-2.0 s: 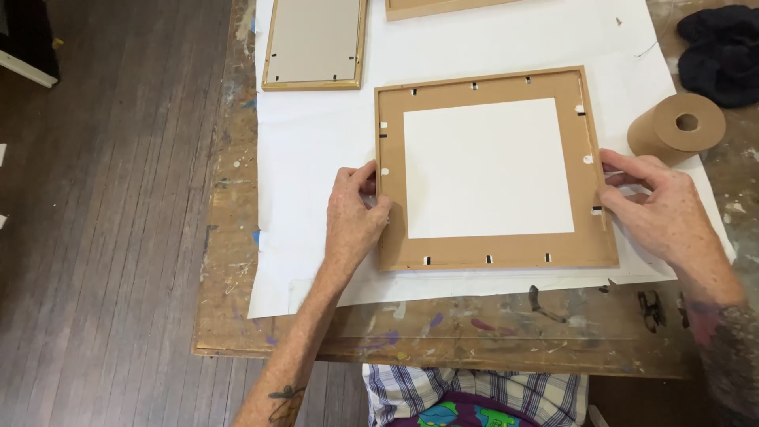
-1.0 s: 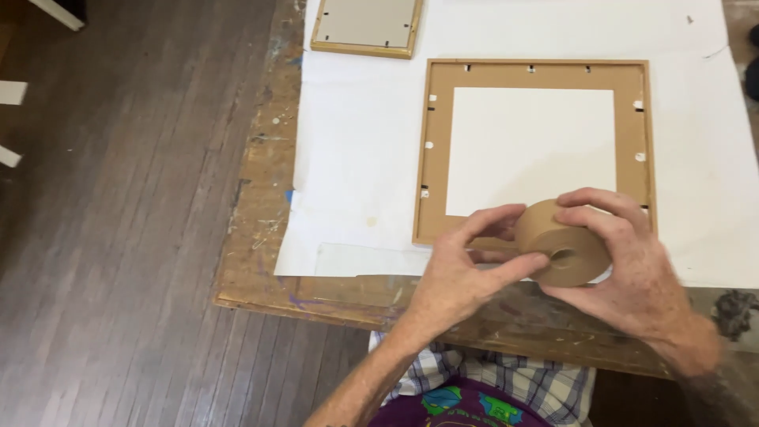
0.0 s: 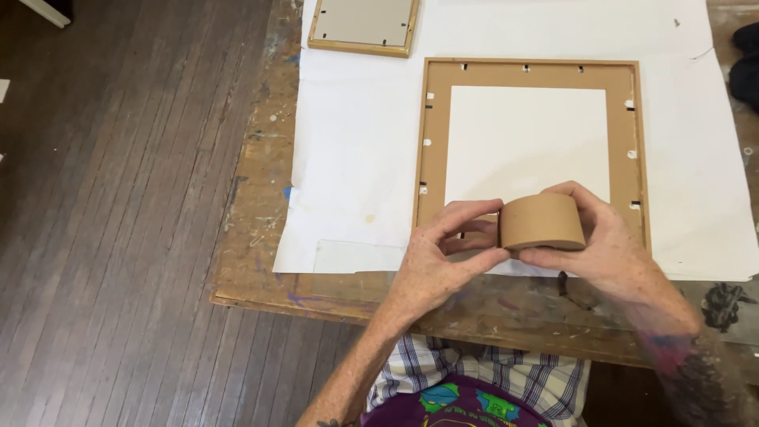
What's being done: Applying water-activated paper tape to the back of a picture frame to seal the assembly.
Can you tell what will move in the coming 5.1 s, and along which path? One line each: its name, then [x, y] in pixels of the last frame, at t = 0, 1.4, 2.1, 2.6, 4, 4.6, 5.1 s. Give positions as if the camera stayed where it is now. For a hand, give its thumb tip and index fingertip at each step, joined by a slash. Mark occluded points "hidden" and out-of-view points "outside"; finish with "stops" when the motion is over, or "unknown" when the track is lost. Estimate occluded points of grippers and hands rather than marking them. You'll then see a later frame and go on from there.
roll of brown paper tape: [542, 222] [489, 205] [488, 208] [489, 208] [744, 246] [736, 240] [736, 240]
strip of brown paper tape: hidden hidden hidden hidden [535, 230] [509, 226] [508, 227]
left hand: [502, 253]/[500, 204] [435, 226]/[426, 219] [433, 233]/[423, 228] [422, 234]/[422, 233] [432, 242]/[425, 232] [432, 226]/[429, 225] [432, 225]/[429, 221]
right hand: [524, 257]/[538, 206] [470, 236]/[492, 191] [468, 237]/[492, 195] [475, 238]/[492, 193] [746, 281]/[745, 215] [492, 232]/[488, 225] [520, 242]/[514, 226]

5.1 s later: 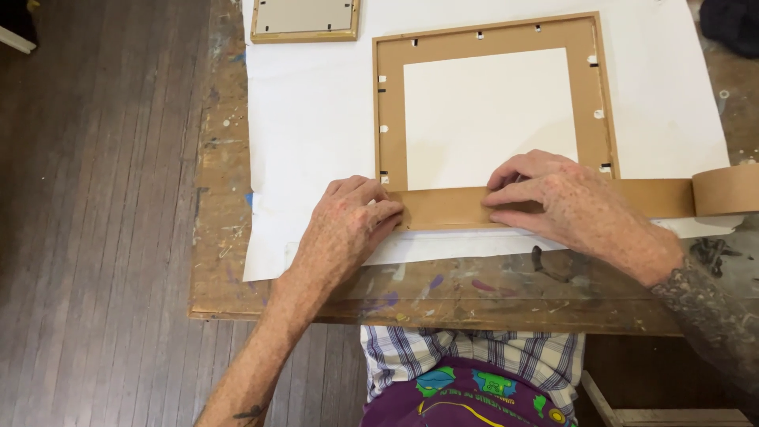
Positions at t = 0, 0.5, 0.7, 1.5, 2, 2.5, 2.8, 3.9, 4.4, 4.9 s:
strip of brown paper tape: [480, 208] [480, 207] [479, 206] [490, 204] [488, 206] [491, 205] [465, 207] [500, 203] [460, 201] [473, 204]
left hand: [401, 215]/[398, 211] [399, 216]/[400, 210] [415, 214]/[405, 210] [444, 235]/[437, 207] [413, 234]/[422, 207] [414, 240]/[425, 208] [416, 240]/[425, 207] [466, 215]/[435, 203] [549, 219]/[554, 212] [567, 217]/[573, 197]
right hand: [494, 221]/[488, 205] [495, 220]/[487, 207] [496, 220]/[486, 204] [521, 219]/[511, 202] [524, 222]/[509, 205] [527, 220]/[511, 203] [478, 220]/[464, 200] [578, 223]/[574, 207] [582, 216]/[574, 195] [614, 221]/[612, 211]

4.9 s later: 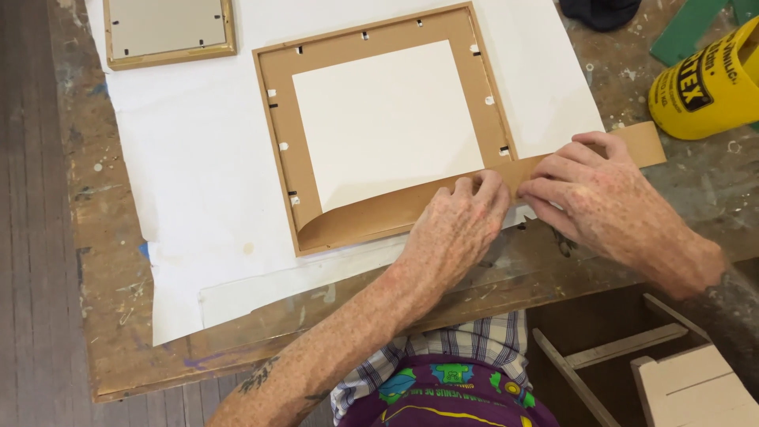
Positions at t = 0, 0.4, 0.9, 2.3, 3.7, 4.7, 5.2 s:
strip of brown paper tape: [397, 210] [397, 208] [395, 209] [592, 311] [601, 232] [637, 210] [609, 243]
left hand: [486, 206]/[488, 186] [485, 206]/[489, 182] [481, 207]/[491, 184] [632, 256]/[628, 209] [631, 163]/[616, 149] [656, 197]/[659, 195] [628, 214]/[634, 204]
right hand: [527, 203]/[524, 193] [522, 179]/[518, 170] [517, 176]/[514, 162] [673, 171]/[651, 142] [643, 174]/[639, 160] [669, 201]/[678, 189] [672, 207]/[681, 208]

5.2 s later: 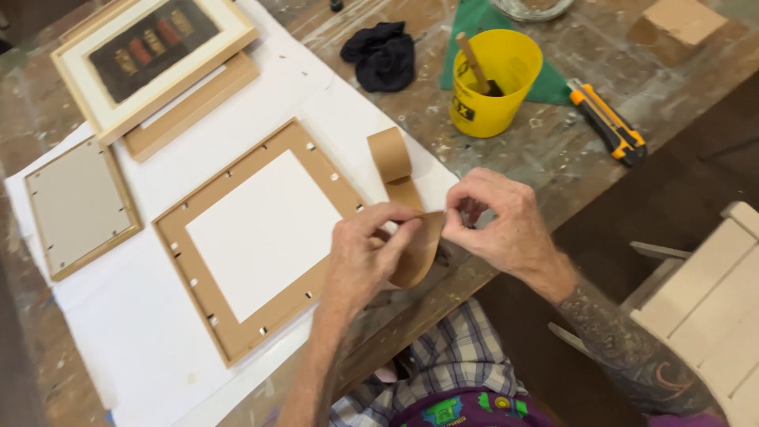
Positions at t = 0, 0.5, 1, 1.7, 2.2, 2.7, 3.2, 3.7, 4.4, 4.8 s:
strip of brown paper tape: [416, 253] [416, 248] [408, 253] [408, 251] [413, 254] [414, 249] [410, 248] [413, 250] [388, 200] [336, 149]
orange and black utility knife: [606, 120] [626, 108] [570, 187] [535, 188] [509, 188] [476, 167] [485, 166] [484, 170] [560, 155] [512, 166]
left hand: [417, 227]/[418, 217] [413, 231]/[412, 207] [405, 219]/[404, 221] [404, 221]/[397, 192] [412, 221]/[412, 202] [415, 212]/[419, 201] [412, 212]/[410, 197] [416, 214]/[412, 200] [382, 163]/[388, 144] [335, 148]/[322, 88]
right hand: [448, 206]/[447, 206] [622, 127]/[654, 112] [582, 217]/[560, 162] [548, 209]/[528, 166] [529, 196]/[500, 167] [492, 175]/[466, 147] [504, 176]/[477, 142] [501, 177]/[478, 146] [565, 169]/[556, 136] [523, 167]/[515, 140]

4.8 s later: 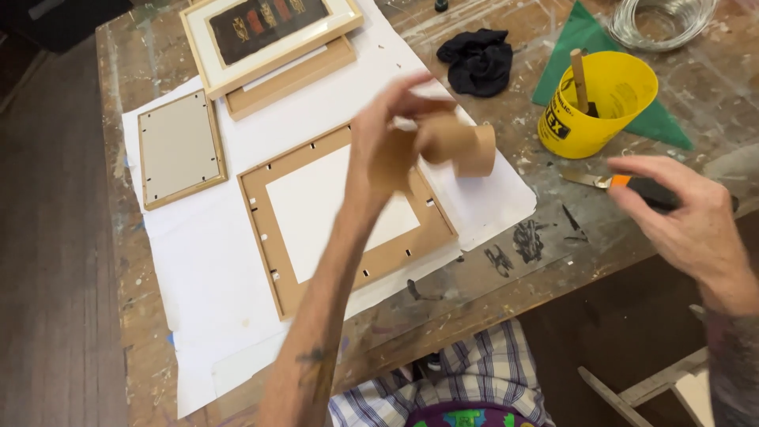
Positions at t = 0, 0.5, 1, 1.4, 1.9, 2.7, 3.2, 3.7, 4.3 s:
strip of brown paper tape: [429, 142] [404, 291] [407, 368] [424, 352] [396, 314] [418, 370] [400, 366] [381, 319] [360, 317]
left hand: [427, 141]/[432, 83] [443, 226]/[417, 210] [386, 312]/[396, 285] [372, 306]/[369, 291] [306, 390]/[294, 382] [392, 321]/[391, 311] [304, 312]/[295, 310] [281, 363]/[282, 350] [566, 134]/[521, 72]
right hand: [611, 195]/[608, 166] [449, 261]/[465, 232] [405, 324]/[405, 308] [419, 352]/[418, 332] [495, 249]/[483, 244] [395, 348]/[394, 336] [464, 392]/[459, 389] [457, 281]/[447, 276] [473, 267]/[470, 258]

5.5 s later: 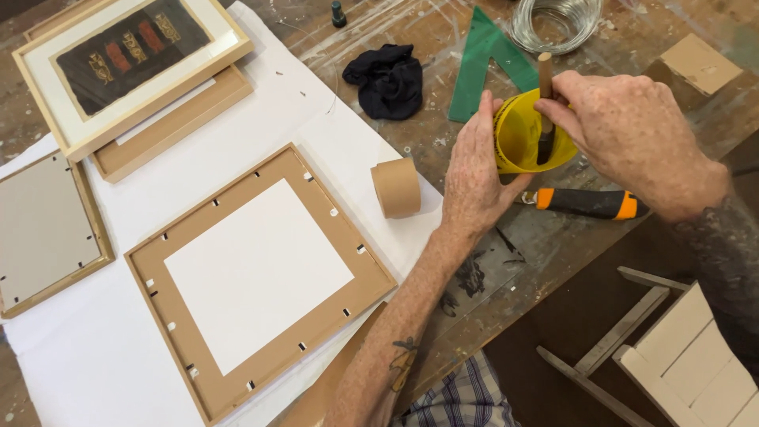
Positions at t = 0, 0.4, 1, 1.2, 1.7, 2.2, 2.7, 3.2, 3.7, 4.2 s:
strip of brown paper tape: [332, 377] [332, 377] [332, 377] outside [377, 355] [331, 394] [336, 389] [329, 411] [336, 386] [347, 379]
black foam brush with wooden handle: [546, 109] [554, 112] [487, 225] [464, 265] [439, 293] [422, 303] [428, 361] [336, 394] [337, 389] [350, 384]
left hand: [533, 167]/[486, 98] [534, 164]/[479, 97] [471, 114]/[424, 44] [408, 124]/[356, 55] [347, 382]/[311, 371] outside outside outside outside outside
right hand: [543, 110]/[572, 103] [552, 113]/[572, 102] [618, 225]/[589, 196] [437, 305]/[456, 279] [417, 336]/[438, 304] [407, 338]/[424, 305] [400, 378]/[425, 362] [352, 385]/[341, 382] [332, 389]/[331, 384] [342, 384]/[345, 378]

